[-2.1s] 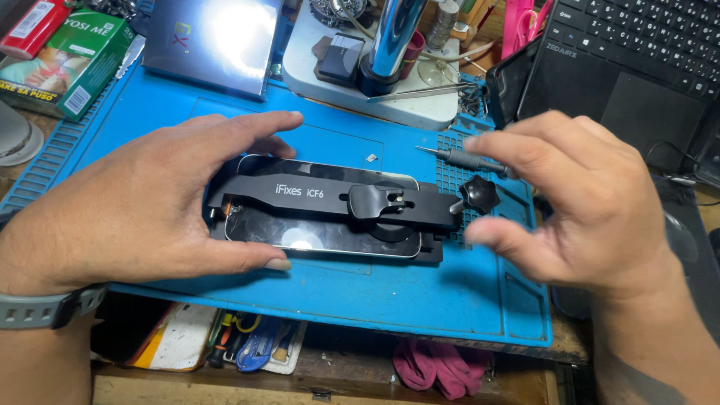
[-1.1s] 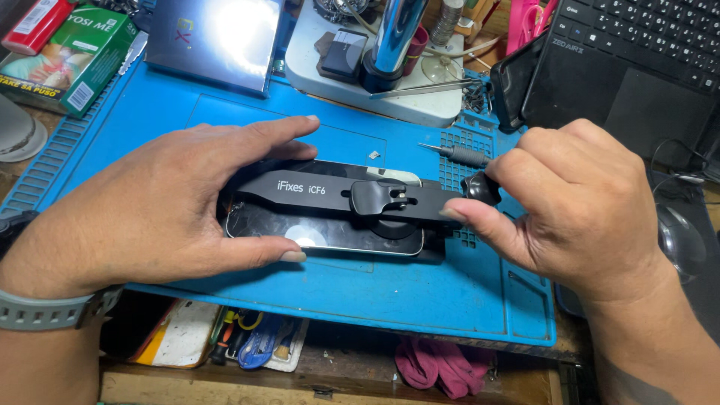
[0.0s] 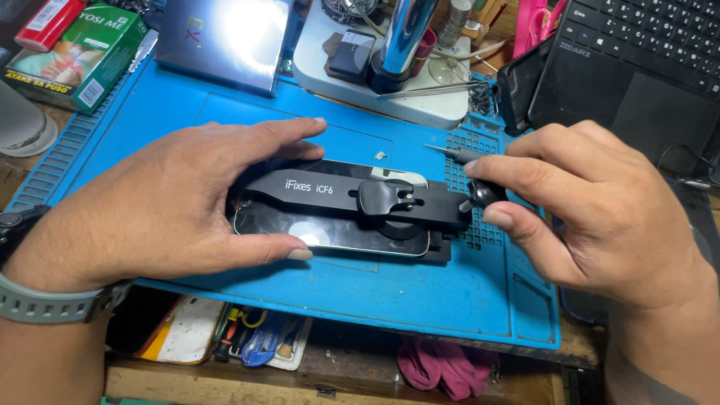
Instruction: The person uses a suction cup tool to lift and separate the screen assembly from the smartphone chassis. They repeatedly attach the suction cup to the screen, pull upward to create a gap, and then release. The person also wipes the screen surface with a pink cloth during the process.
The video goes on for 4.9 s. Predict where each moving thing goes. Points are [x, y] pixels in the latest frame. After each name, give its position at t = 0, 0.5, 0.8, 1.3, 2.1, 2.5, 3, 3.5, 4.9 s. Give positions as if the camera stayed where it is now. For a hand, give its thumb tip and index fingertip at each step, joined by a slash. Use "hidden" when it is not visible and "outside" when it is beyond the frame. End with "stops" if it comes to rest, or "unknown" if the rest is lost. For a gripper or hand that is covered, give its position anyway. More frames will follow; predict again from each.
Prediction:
black suction-cup screen opening clamp: [362, 198] [363, 199] [363, 197] [380, 185] [114, 26] [118, 31] [157, 94] [106, 245] [53, 190]
smartphone with cracked black screen: [331, 223] [331, 223] [331, 223] [362, 237] [362, 237] [271, 183] [287, 165] [310, 168] [247, 145]
left hand: [300, 258]/[317, 125] [300, 259]/[317, 125] [306, 256]/[319, 131] [374, 211]/[363, 160] [212, 157]/[195, 82] [200, 144]/[201, 88] [245, 245]/[234, 94] [247, 231]/[176, 155] [256, 239]/[190, 137]
right hand: [478, 217]/[491, 170] [481, 224]/[474, 166] [456, 233]/[489, 171] [476, 205]/[500, 151] [447, 128]/[439, 104] [292, 161]/[336, 140] [349, 190]/[351, 104] [369, 254]/[391, 140] [249, 252]/[272, 92]

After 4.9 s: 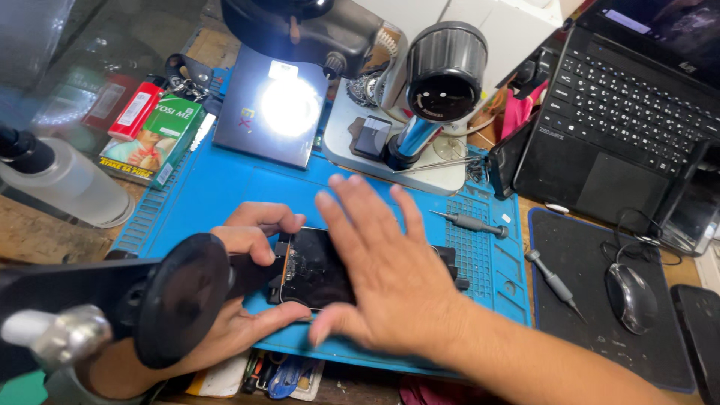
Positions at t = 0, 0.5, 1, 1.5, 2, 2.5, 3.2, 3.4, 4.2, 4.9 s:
black suction-cup screen opening clamp: [169, 298] [161, 330] [151, 353] [163, 255] [173, 193] [205, 200] [277, 204] [370, 245] [403, 265] [325, 228]
smartphone with cracked black screen: [324, 271] [356, 278] [367, 280] [365, 290] [375, 290] [390, 307] [418, 325] [418, 325] [418, 325] [378, 286]
left hand: [310, 322]/[271, 252] [307, 325]/[262, 265] [313, 330]/[267, 275] [307, 323]/[270, 250] [300, 316]/[278, 229] [309, 326]/[288, 237] [329, 284]/[325, 235] [351, 288]/[356, 239] [386, 297]/[376, 256] [318, 281]/[310, 254]
right hand: [308, 338]/[328, 206] outside/[330, 383] outside outside [470, 303]/[473, 269] [472, 326]/[478, 306] [474, 327]/[482, 307] [475, 327]/[483, 300] [478, 298]/[484, 285] [420, 353]/[442, 261]

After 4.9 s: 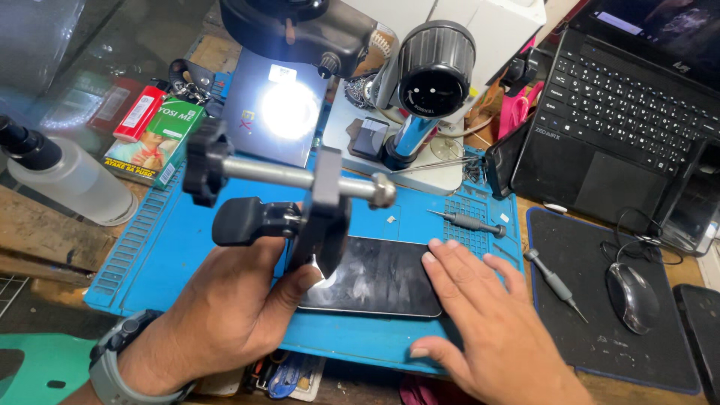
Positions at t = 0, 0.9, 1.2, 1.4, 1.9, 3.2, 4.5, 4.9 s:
black suction-cup screen opening clamp: [318, 225] [210, 244] [203, 300] [242, 309] [256, 313] [404, 272] [432, 286] [434, 288]
smartphone with cracked black screen: [366, 277] [367, 252] [372, 257] [377, 258] [380, 262] [458, 336] stops
left hand: [312, 276]/[304, 250] [316, 323]/[285, 232] [324, 319]/[289, 251] [315, 325]/[277, 270] [323, 318]/[270, 278] [393, 312]/[389, 258] [440, 331]/[440, 270] [431, 323]/[434, 272]
right hand: [412, 348]/[433, 258] [418, 306]/[437, 232] [408, 312]/[426, 242] [411, 312]/[432, 245] [432, 256]/[439, 254] [480, 293]/[491, 276] [485, 301]/[495, 264] [486, 301]/[498, 265]

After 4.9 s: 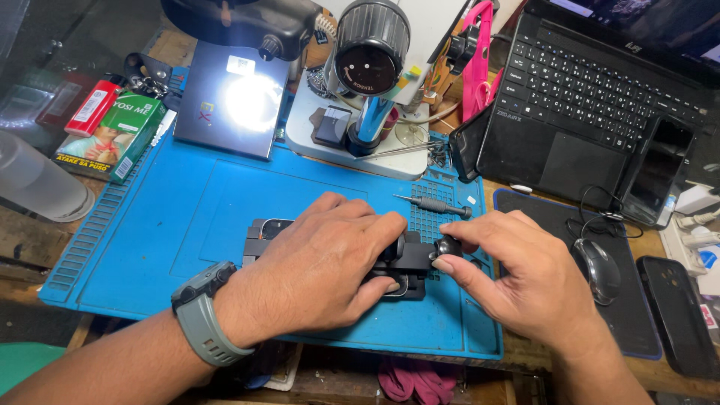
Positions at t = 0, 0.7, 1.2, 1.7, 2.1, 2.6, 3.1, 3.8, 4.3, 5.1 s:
black suction-cup screen opening clamp: [390, 255] [394, 252] [388, 251] [388, 249] [389, 252] [407, 253] [406, 251] [398, 253] [364, 222] [22, 228]
left hand: [389, 289]/[389, 239] [392, 286]/[394, 232] [388, 278]/[384, 236] [388, 278]/[384, 235] [390, 290]/[404, 216] [390, 271]/[405, 237] [391, 274]/[407, 229] [386, 286]/[414, 208] [378, 269]/[357, 189] [120, 271]/outside
right hand: [441, 265]/[451, 230] [454, 275]/[433, 233] [447, 280]/[434, 231] [447, 266]/[436, 228] [474, 272]/[438, 248] [475, 272]/[440, 243] [454, 276]/[486, 211] [444, 283]/[477, 213] [456, 277]/[493, 197] [68, 166]/[27, 111]

